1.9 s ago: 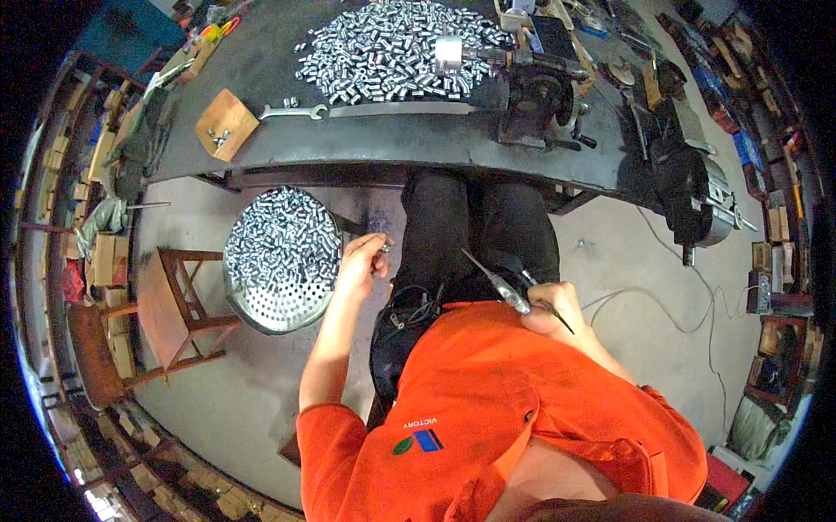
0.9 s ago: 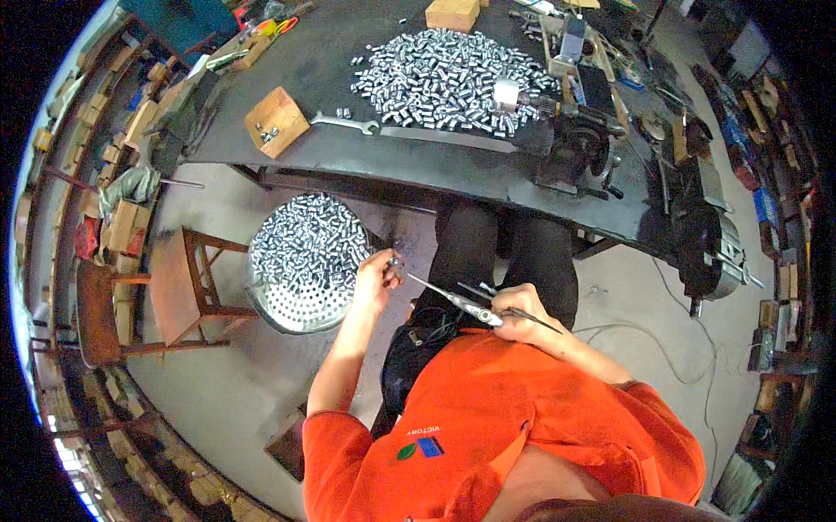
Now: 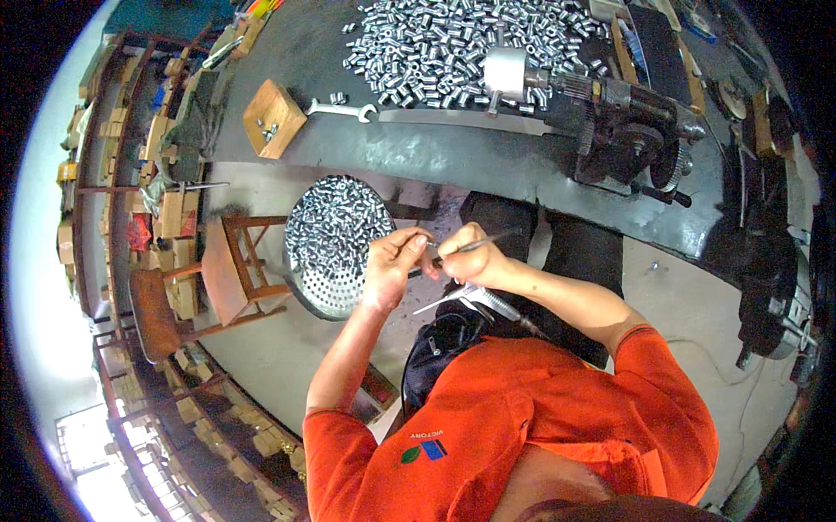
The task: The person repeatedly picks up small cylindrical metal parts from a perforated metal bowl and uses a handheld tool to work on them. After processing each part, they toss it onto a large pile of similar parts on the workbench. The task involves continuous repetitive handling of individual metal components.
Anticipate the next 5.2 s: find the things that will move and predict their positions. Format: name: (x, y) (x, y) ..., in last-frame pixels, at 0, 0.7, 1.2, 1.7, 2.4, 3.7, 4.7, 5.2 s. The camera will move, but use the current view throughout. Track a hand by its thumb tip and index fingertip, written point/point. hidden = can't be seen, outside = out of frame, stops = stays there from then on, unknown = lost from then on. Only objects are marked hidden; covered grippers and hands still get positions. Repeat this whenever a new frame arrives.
long thin metal file: (468, 247) (478, 238) (490, 248) (499, 245) (473, 239) (464, 233) (463, 236) (470, 238)
short metal deburring bit: (438, 244) (444, 242) (459, 229) (471, 222) (449, 219) stops
small cylindrical metal part: (426, 243) (409, 229) (398, 235) (386, 172) hidden hidden hidden hidden
left hand: (424, 239)/(434, 240) (407, 229)/(412, 223) (401, 238)/(397, 226) (393, 176)/(386, 163) (476, 240)/(484, 206) (475, 241)/(483, 212) (463, 250)/(472, 222) (473, 259)/(483, 232)
right hand: (450, 274)/(465, 266) (468, 254)/(485, 259) (474, 269)/(491, 259) (478, 262)/(504, 249) (453, 256)/(470, 248) (450, 251)/(463, 245) (449, 254)/(460, 250) (457, 258)/(470, 251)

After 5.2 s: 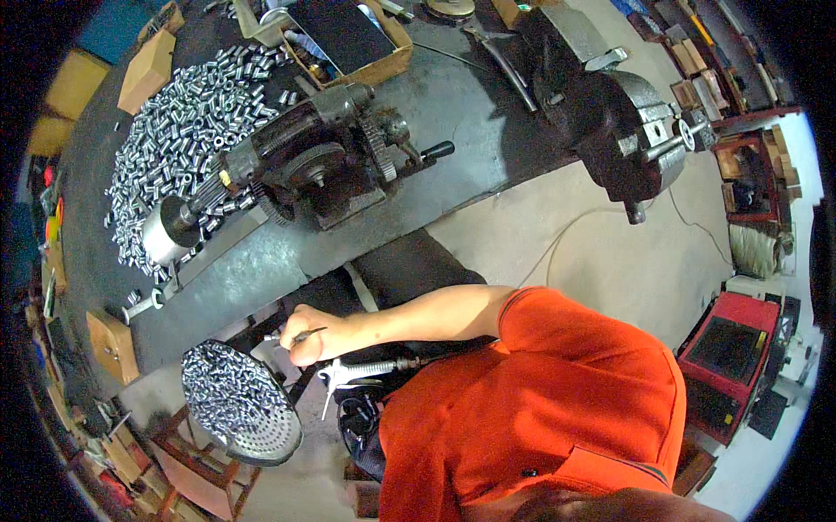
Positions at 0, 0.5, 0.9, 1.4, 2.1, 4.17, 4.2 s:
long thin metal file: (299, 335) (311, 314) (319, 305) (320, 323) (310, 304) (330, 391) (329, 394)
short metal deburring bit: (272, 335) (282, 316) (290, 305) (285, 324) (290, 301) hidden hidden
small cylindrical metal part: hidden hidden (272, 411) (285, 406) (289, 393) (300, 397) (301, 400)
left hand: (296, 372)/(282, 346) outside (275, 410)/(267, 408) (288, 400)/(283, 403) (295, 392)/(291, 397) (285, 398)/(307, 392) (285, 402)/(308, 395)
right hand: (303, 361)/(308, 345) (307, 335)/(320, 324) (316, 322)/(326, 321) (310, 345)/(321, 326) (314, 315)/(326, 315) (340, 394)/(337, 389) (340, 397)/(338, 392)

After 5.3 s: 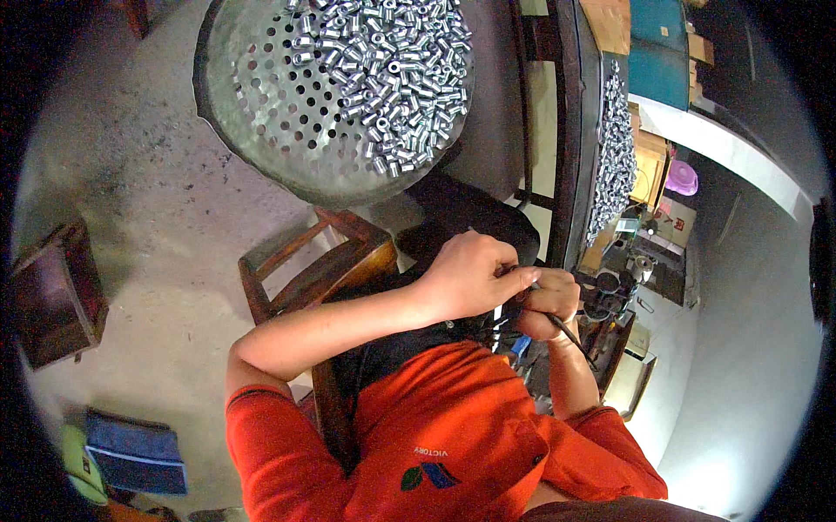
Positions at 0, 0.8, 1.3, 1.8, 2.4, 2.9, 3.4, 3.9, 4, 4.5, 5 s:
long thin metal file: (550, 317) (548, 312) (546, 341) (557, 346) (544, 309) (571, 310) (576, 332) (586, 330) (583, 334) (565, 318) (551, 312)
short metal deburring bit: hidden hidden hidden (558, 338) (545, 292) (572, 298) (580, 310) (593, 313) (590, 315) (568, 298) (554, 290)
small cylindrical metal part: (512, 271) (529, 277) (551, 316) (573, 334) (550, 225) (510, 228) (533, 262) (593, 211) (645, 181) hidden hidden
left hand: (531, 279)/(509, 277) (547, 288)/(544, 277) (559, 325)/(556, 320) (572, 344)/(574, 334) (548, 231)/(547, 219) (507, 232)/(515, 224) (527, 266)/(540, 260) (591, 215)/(598, 204) (633, 196)/(641, 178) (431, 131)/(425, 115) (409, 153)/(407, 141)
right hand: (519, 314)/(542, 310) (526, 322)/(549, 318) (530, 349)/(551, 349) (548, 354)/(558, 360) (540, 314)/(540, 315) (578, 326)/(561, 319) (579, 347)/(564, 337) (585, 338)/(576, 336) (583, 342)/(574, 339) (562, 326)/(557, 325) (546, 318)/(545, 319)

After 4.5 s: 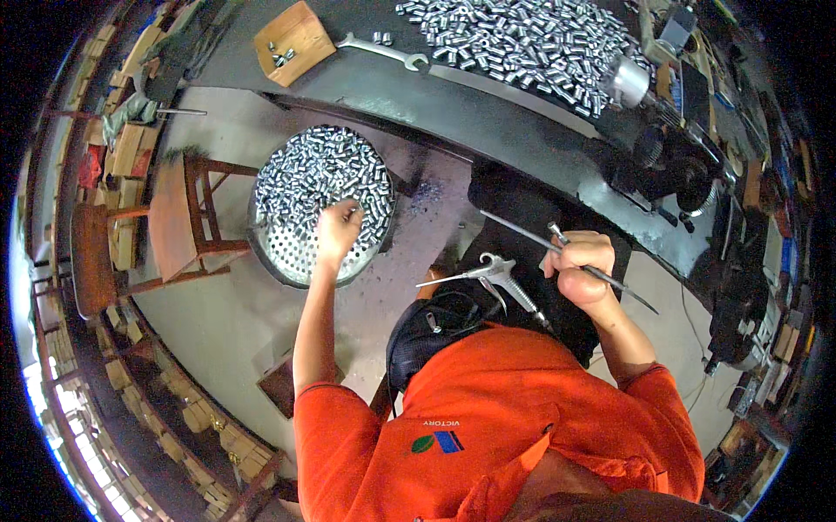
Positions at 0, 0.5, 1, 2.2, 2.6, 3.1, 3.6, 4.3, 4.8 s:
long thin metal file: (572, 260) (556, 261) (496, 229) (530, 236) (517, 239) (528, 227) (521, 227) (505, 245) (493, 253)
short metal deburring bit: (556, 232) (533, 234) (461, 208) (505, 213) (483, 209) (508, 200) (502, 204) (475, 217) (471, 229)
small cylindrical metal part: hidden (375, 221) (431, 208) (421, 199) (454, 203) hidden hidden hidden hidden
small cylindrical metal part: hidden hidden hidden hidden hidden hidden hidden (426, 214) (458, 225)
left hand: (362, 210)/(357, 204) (381, 221)/(380, 214) (418, 201)/(432, 203) (425, 203)/(426, 191) (452, 205)/(459, 190) (423, 10)/outside (363, 236)/(359, 222) (409, 204)/(426, 204) (453, 219)/(456, 215)
right hand: (561, 276)/(569, 275) (536, 275)/(552, 274) (479, 247)/(497, 236) (516, 254)/(537, 244) (497, 251)/(516, 239) (508, 240)/(530, 232) (505, 239)/(525, 233) (486, 255)/(506, 243) (479, 262)/(487, 254)

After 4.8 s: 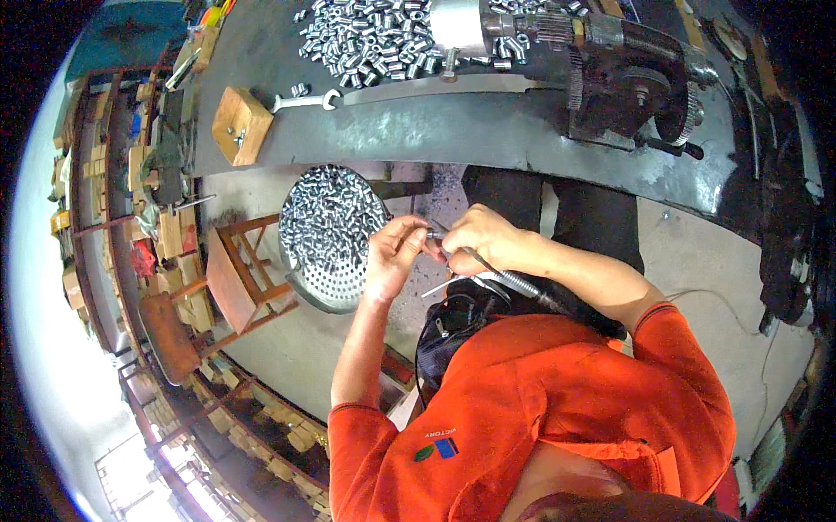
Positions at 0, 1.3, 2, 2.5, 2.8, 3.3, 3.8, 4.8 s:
long thin metal file: (470, 252) (492, 222) (488, 225) (480, 232) (472, 239) (469, 236) (490, 230) (487, 226)
short metal deburring bit: (440, 236) (467, 204) (459, 206) (450, 215) (440, 223) (440, 231) (451, 212) (455, 206)
small cylindrical metal part: (430, 235) (367, 128) hidden hidden hidden hidden hidden hidden
small cylindrical metal part: hidden hidden (372, 250) (368, 235) (401, 222) (425, 231) (392, 220) hidden
left hand: (421, 232)/(426, 225) (372, 134)/(361, 122) (375, 256)/(366, 248) (370, 241)/(365, 233) (407, 232)/(400, 216) (432, 239)/(432, 223) (398, 223)/(397, 209) (304, 29)/(285, 17)
right hand: (457, 265)/(465, 255) (475, 250)/(502, 232) (471, 243)/(495, 229) (465, 253)/(488, 234) (459, 255)/(478, 242) (461, 257)/(474, 247) (471, 251)/(492, 234) (470, 246)/(493, 231)

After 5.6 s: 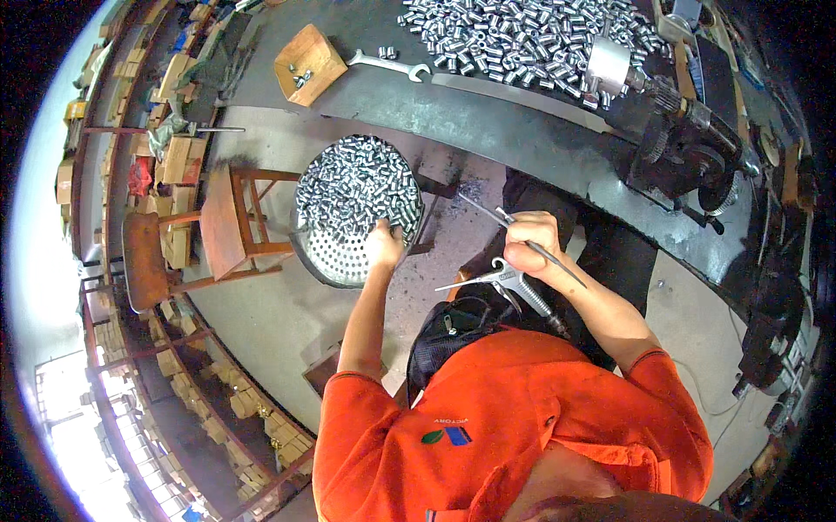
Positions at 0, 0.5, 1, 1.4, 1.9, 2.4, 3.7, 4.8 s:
long thin metal file: (525, 239) (525, 237) (524, 237) (522, 240) (512, 247) (510, 252) (529, 238) (524, 237)
short metal deburring bit: (504, 214) (504, 211) (503, 212) (499, 215) (486, 223) (480, 226) (496, 214) (500, 213)
small cylindrical metal part: hidden hidden hidden (392, 234) (410, 221) (455, 221) (444, 217) hidden
left hand: (396, 230)/(384, 224) (393, 230)/(383, 227) (394, 229)/(386, 233) (393, 233)/(386, 235) (402, 226)/(403, 218) (443, 212)/(455, 217) (451, 223)/(453, 210) (457, 12)/outside
right hand: (507, 251)/(528, 246) (505, 251)/(527, 245) (506, 250)/(527, 245) (504, 252)/(524, 247) (495, 256)/(516, 250) (492, 262)/(512, 254) (508, 258)/(526, 249) (506, 253)/(529, 246)

